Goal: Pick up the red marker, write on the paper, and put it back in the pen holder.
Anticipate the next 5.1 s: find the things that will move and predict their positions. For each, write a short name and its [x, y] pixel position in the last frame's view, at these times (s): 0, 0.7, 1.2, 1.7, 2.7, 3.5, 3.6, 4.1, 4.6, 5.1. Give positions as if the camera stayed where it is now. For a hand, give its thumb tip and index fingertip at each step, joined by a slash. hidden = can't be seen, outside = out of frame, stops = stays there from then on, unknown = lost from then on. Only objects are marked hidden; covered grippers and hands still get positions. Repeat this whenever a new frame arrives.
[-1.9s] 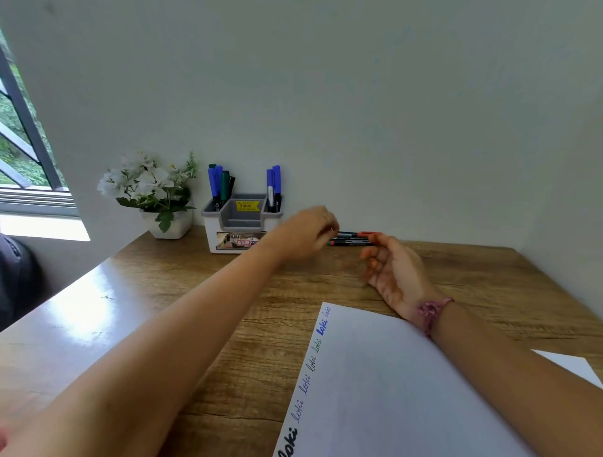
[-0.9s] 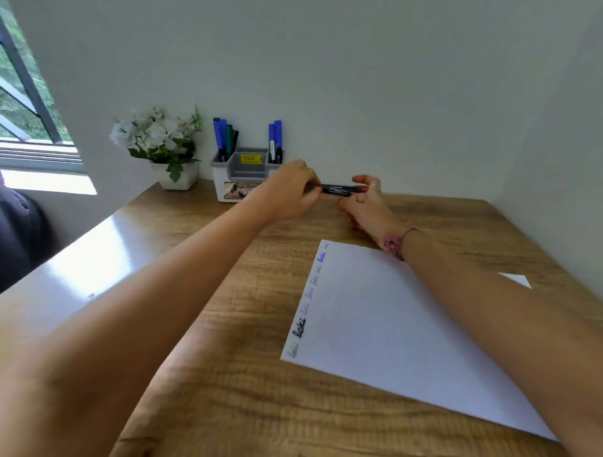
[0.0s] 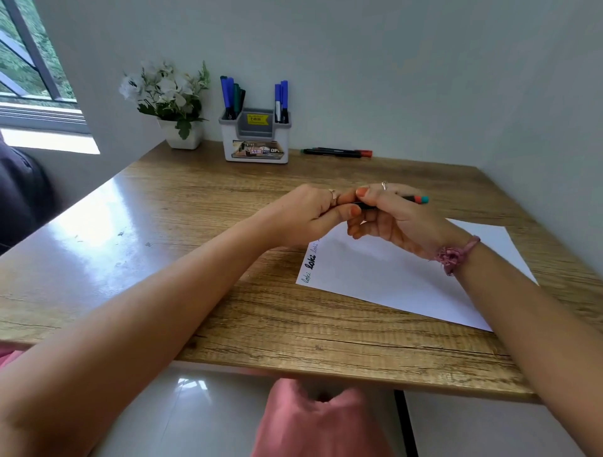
red-capped marker: [375, 201] [364, 222] [351, 220] [354, 219] [352, 220] [354, 214] [355, 215] [354, 214] [389, 179] [372, 194]
left hand: [355, 206]/[334, 225] [313, 238]/[327, 213] [312, 244]/[326, 215] [313, 244]/[326, 215] [314, 244]/[325, 217] [313, 244]/[326, 217] [313, 245]/[325, 217] [312, 244]/[324, 216] [323, 235]/[329, 207] [310, 198]/[324, 182]
right hand: [358, 193]/[335, 203] [344, 247]/[336, 244] [328, 252]/[322, 249] [325, 259]/[323, 254] [327, 253]/[321, 254] [328, 250]/[324, 250] [327, 249]/[324, 250] [326, 249]/[323, 247] [349, 196]/[350, 189] [353, 195]/[360, 189]

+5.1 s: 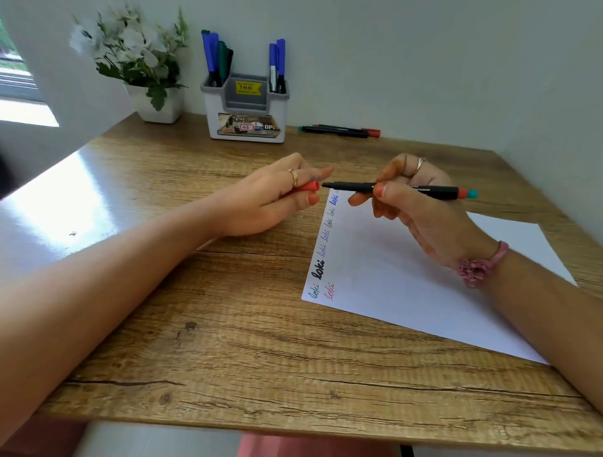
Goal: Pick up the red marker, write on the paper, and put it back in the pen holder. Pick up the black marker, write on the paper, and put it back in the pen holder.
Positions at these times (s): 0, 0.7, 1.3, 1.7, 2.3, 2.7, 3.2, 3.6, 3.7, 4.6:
red-capped marker: [400, 190] [352, 181] [342, 184] [342, 175] [221, 41] [258, 41] [275, 69] [269, 68] stops
left hand: [317, 191]/[333, 170] [320, 182]/[327, 174] [316, 186]/[325, 166] [317, 180]/[317, 158] [204, 8]/[198, 6] [259, 11]/[248, 8] [283, 62]/[269, 58] [328, 95]/[335, 87] [324, 118]/[335, 108] [344, 109]/[348, 84]
right hand: [375, 190]/[384, 182] [365, 179]/[374, 176] [361, 182]/[363, 189] [364, 173]/[367, 180] [350, 210]/[346, 204] [353, 210]/[344, 204] [361, 208]/[342, 202] [362, 206]/[341, 200] [363, 205]/[342, 200] [361, 193]/[365, 160]

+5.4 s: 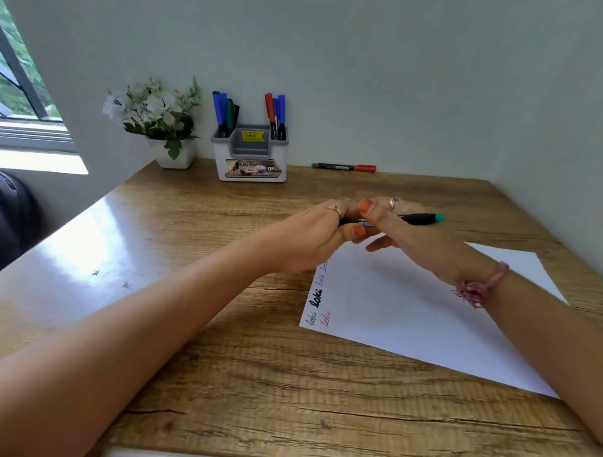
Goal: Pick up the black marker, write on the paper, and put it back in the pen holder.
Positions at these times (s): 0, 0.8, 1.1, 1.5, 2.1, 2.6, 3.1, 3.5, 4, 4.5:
black-capped marker: [382, 221] [412, 213] [395, 224] [386, 244] [367, 246] [361, 245] [364, 242] stops
left hand: [365, 223]/[356, 229] [350, 255]/[340, 231] [339, 260]/[346, 232] [333, 276]/[339, 242] [332, 273]/[338, 244] [327, 267]/[334, 248] [323, 269]/[316, 250] [331, 266]/[335, 248] stops
right hand: [361, 205]/[341, 218] [407, 183]/[357, 204] [384, 206]/[349, 227] [348, 271]/[339, 265] [335, 282]/[330, 283] [331, 281]/[325, 283] [333, 280]/[329, 282] [334, 280]/[332, 282] [334, 276]/[333, 278] [328, 279]/[330, 277]

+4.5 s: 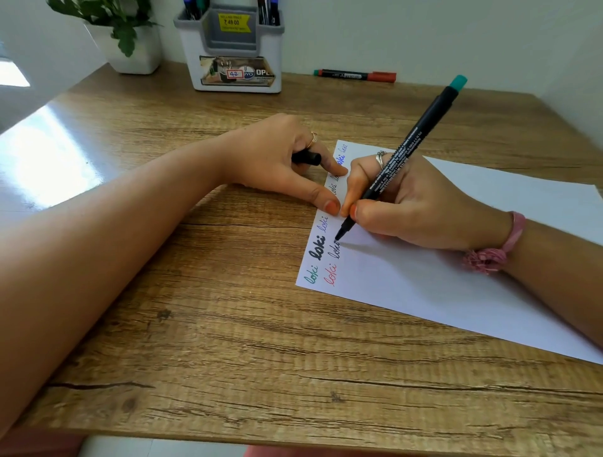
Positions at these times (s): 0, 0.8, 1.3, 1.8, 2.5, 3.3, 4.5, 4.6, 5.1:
black-capped marker: [401, 158] [455, 113] [433, 122] [431, 122] [405, 135] [372, 129] outside outside outside
left hand: [340, 201]/[345, 176] [355, 177]/[361, 128] [359, 170]/[360, 112] [360, 173]/[360, 117] [362, 157]/[359, 123] [327, 132]/[347, 108] outside outside outside
right hand: [342, 216]/[345, 214] [407, 117]/[385, 113] [393, 128]/[403, 118] [389, 136]/[399, 124] [379, 143]/[372, 121] [394, 134]/[392, 131] [383, 159]/[371, 150] [386, 158]/[369, 150] [388, 158]/[367, 147]

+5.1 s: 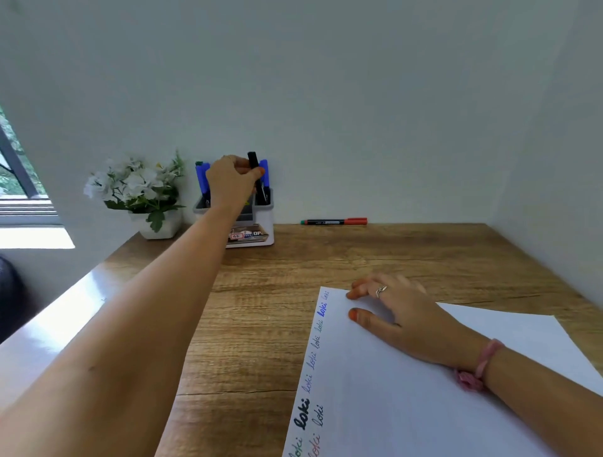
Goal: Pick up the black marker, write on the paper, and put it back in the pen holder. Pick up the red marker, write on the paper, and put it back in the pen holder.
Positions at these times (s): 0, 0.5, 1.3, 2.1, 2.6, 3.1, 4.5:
red-capped marker: [334, 221] [334, 221] [337, 230] [271, 243] [329, 279] [404, 285] [406, 283]
left hand: [261, 167]/[249, 162] [293, 173]/[295, 168] [321, 225]/[315, 217] [276, 220]/[272, 216] [332, 255]/[340, 248] [362, 299]/[355, 319] [328, 325]/[290, 320]
right hand: [356, 311]/[342, 294] [358, 311]/[343, 295] [358, 311]/[344, 295] [352, 311]/[348, 298] [333, 305]/[324, 305] [373, 261]/[357, 295] [387, 278]/[355, 288]

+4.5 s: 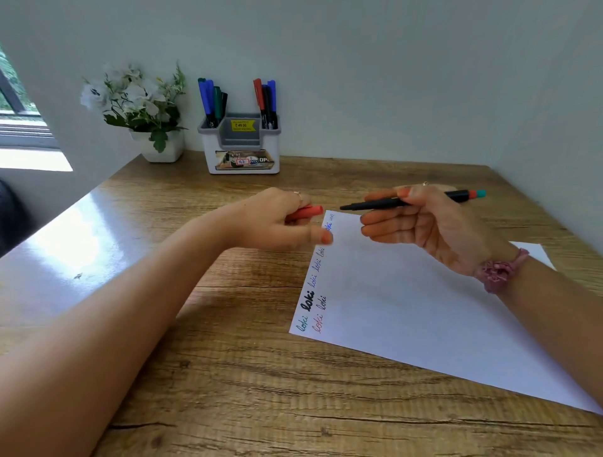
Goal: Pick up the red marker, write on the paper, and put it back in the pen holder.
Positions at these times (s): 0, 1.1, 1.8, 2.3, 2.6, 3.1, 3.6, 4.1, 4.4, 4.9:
red-capped marker: [413, 200] [355, 224] [356, 230] [355, 230] [357, 228] [353, 226] [356, 225] [358, 221] [355, 223] [366, 206]
left hand: [337, 233]/[300, 231] [322, 258]/[334, 230] [321, 257]/[335, 230] [321, 258]/[329, 237] [319, 260]/[315, 237] [322, 260]/[330, 236] [321, 257]/[334, 232] [322, 258]/[331, 233] [321, 258]/[334, 232] [321, 258]/[335, 231]
right hand: [395, 194]/[365, 202] [338, 257]/[332, 254] [333, 270]/[331, 269] [329, 269]/[330, 268] [330, 269]/[330, 267] [331, 262]/[324, 256] [333, 258]/[332, 262] [333, 255]/[333, 259] [332, 257]/[329, 258] [341, 229]/[341, 228]

